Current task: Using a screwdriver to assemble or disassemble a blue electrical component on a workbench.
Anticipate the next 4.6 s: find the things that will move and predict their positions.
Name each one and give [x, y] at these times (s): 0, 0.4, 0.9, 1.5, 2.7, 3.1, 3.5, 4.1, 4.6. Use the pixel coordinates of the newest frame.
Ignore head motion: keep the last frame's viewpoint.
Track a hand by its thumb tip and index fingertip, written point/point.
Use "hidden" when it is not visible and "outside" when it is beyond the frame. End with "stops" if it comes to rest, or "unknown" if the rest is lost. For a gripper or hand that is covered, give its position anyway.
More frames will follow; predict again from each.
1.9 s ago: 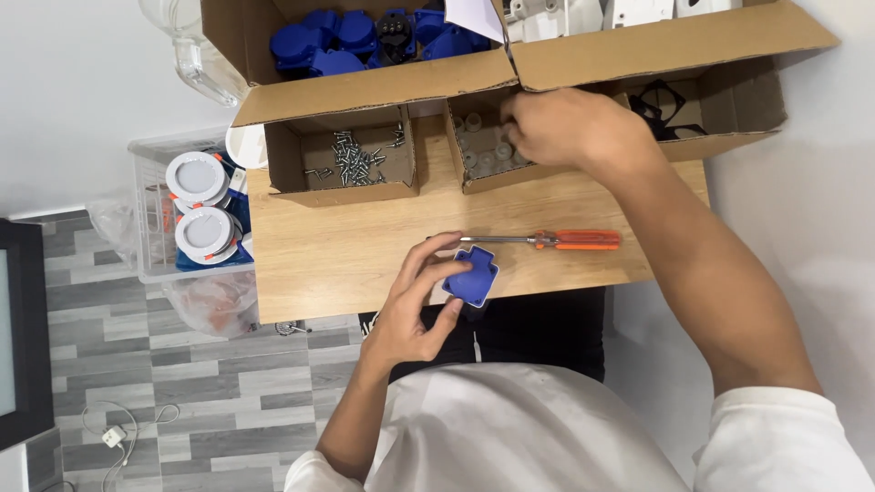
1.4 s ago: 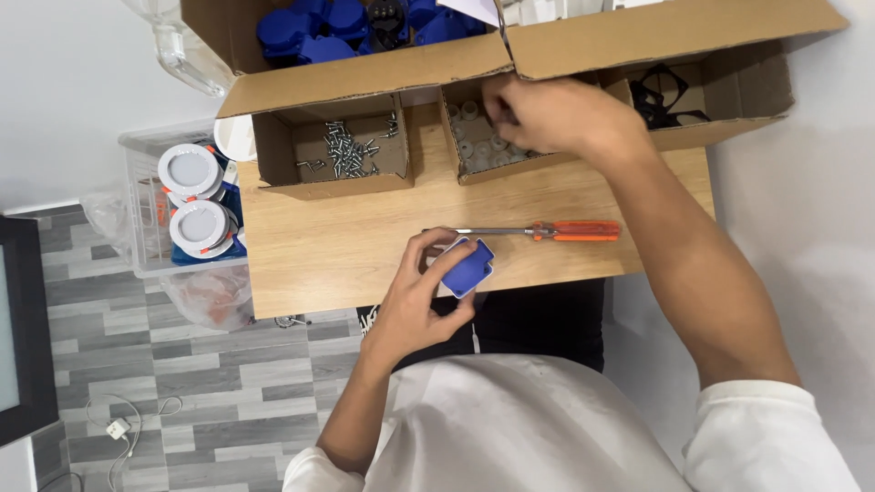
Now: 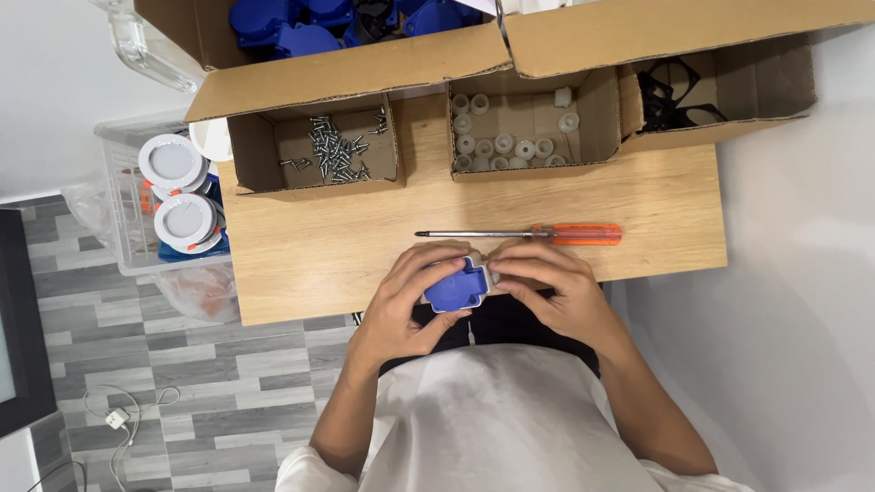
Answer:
blue and white electrical socket: [455, 286] [462, 293] [479, 303] [460, 291] [457, 286] [459, 278] stops
orange-handled screwdriver: [536, 234] [536, 234] [536, 234] [536, 234] [549, 237] [506, 172] [410, 148] [452, 140] [577, 217]
small metal screw: hidden hidden hidden hidden hidden hidden hidden [321, 138] [386, 221]
left hand: [472, 307]/[467, 259] [481, 317]/[477, 272] [480, 310]/[495, 298] [473, 304]/[474, 269] [473, 307]/[469, 264] [473, 299]/[469, 259] [471, 294]/[466, 256] [475, 302]/[464, 255] [385, 272]/[361, 231]
right hand: [498, 283]/[486, 266] [501, 287]/[498, 275] [503, 253]/[502, 278] [573, 196]/[592, 165] [579, 254]/[596, 230] [568, 210]/[597, 183] [434, 170]/[430, 142] [496, 156]/[524, 135] [671, 239]/[709, 206]

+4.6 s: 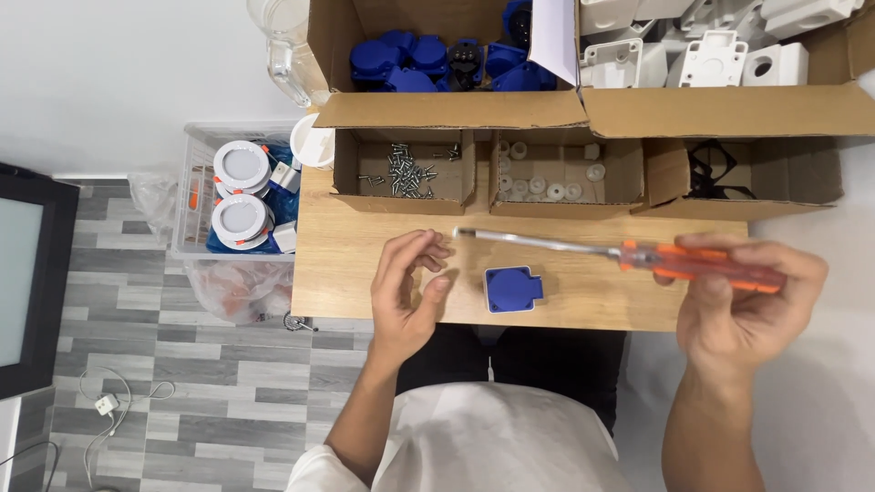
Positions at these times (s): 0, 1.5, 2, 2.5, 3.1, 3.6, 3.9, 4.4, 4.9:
orange-handled screwdriver: [626, 254] [670, 287] [623, 254] [585, 252] [579, 246] [575, 248] [566, 253] [557, 241] [560, 251]
small metal screw: [455, 232] [504, 283] [540, 268] hidden hidden hidden hidden hidden hidden
left hand: [448, 275]/[435, 235] [512, 311]/[500, 273] [548, 325]/[531, 266] stops
right hand: [714, 279]/[747, 257] [780, 308]/[853, 265] [676, 263]/[724, 194] [563, 262]/[586, 203] [581, 259]/[543, 186] [518, 263]/[569, 200] [506, 299]/[554, 202] [549, 239]/[543, 196] [526, 260]/[536, 200]

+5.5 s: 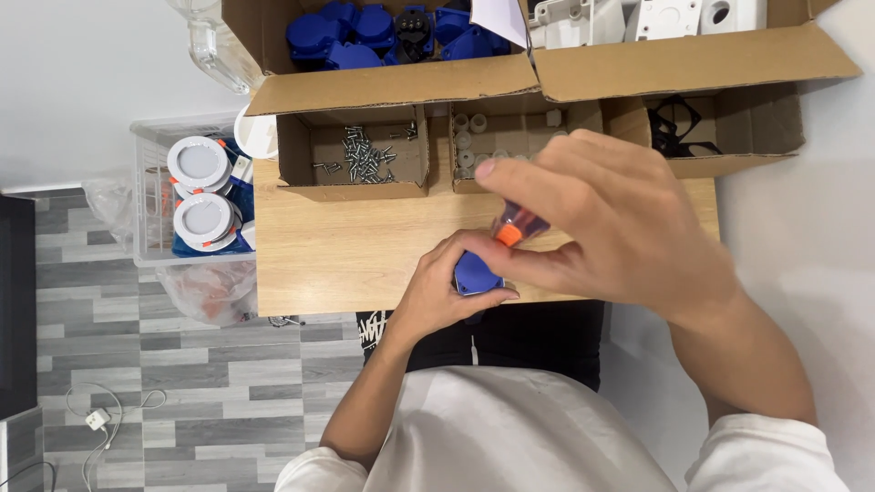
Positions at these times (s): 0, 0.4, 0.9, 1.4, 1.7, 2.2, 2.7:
orange-handled screwdriver: [510, 231] [507, 241] [511, 238] [512, 245] [511, 237] [517, 251] [504, 243]
right hand: [462, 236]/[490, 174] [528, 253]/[470, 206] [462, 239]/[476, 180] [537, 271]/[470, 210] [467, 243]/[468, 186] [532, 273]/[461, 213] [438, 266]/[478, 199]

